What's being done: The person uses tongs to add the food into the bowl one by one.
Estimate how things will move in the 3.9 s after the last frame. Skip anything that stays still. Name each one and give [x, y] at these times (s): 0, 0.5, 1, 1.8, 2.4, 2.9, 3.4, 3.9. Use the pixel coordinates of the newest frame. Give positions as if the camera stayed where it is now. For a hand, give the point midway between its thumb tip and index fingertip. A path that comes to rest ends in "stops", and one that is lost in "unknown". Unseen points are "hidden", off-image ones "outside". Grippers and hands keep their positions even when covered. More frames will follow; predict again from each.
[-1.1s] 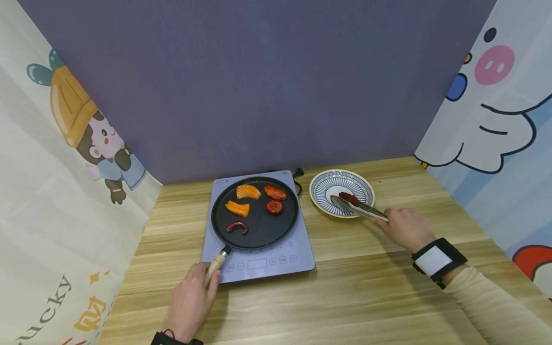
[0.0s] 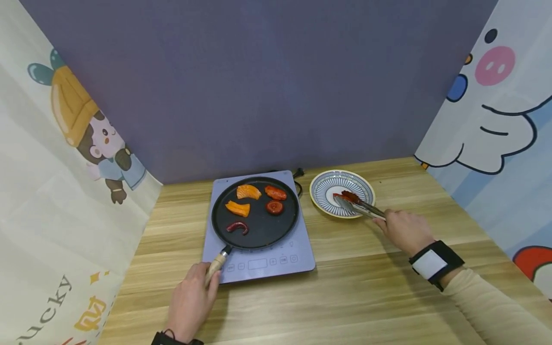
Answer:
metal tongs: [366, 210] [366, 210] [363, 206] [359, 203] [345, 204] [331, 208] [313, 218] [306, 226]
large reddish-brown chicken wing: [348, 197] [348, 197] [343, 194] [335, 190] [318, 190] [302, 196] [281, 208] [274, 217]
right hand: [388, 225] [389, 226] [387, 223] [383, 221] [370, 219] [358, 225] [341, 233] [332, 238]

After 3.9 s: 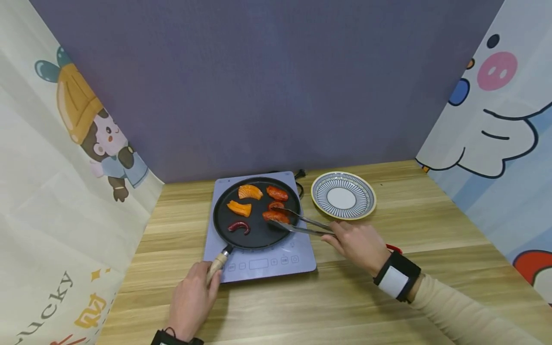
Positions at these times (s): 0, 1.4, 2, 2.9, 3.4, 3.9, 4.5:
metal tongs: [308, 226] [306, 230] [306, 228] [312, 221] [322, 217] [334, 214] [350, 212]
right hand: [333, 239] [329, 241] [329, 241] [335, 236] [343, 232] [353, 230] [367, 227]

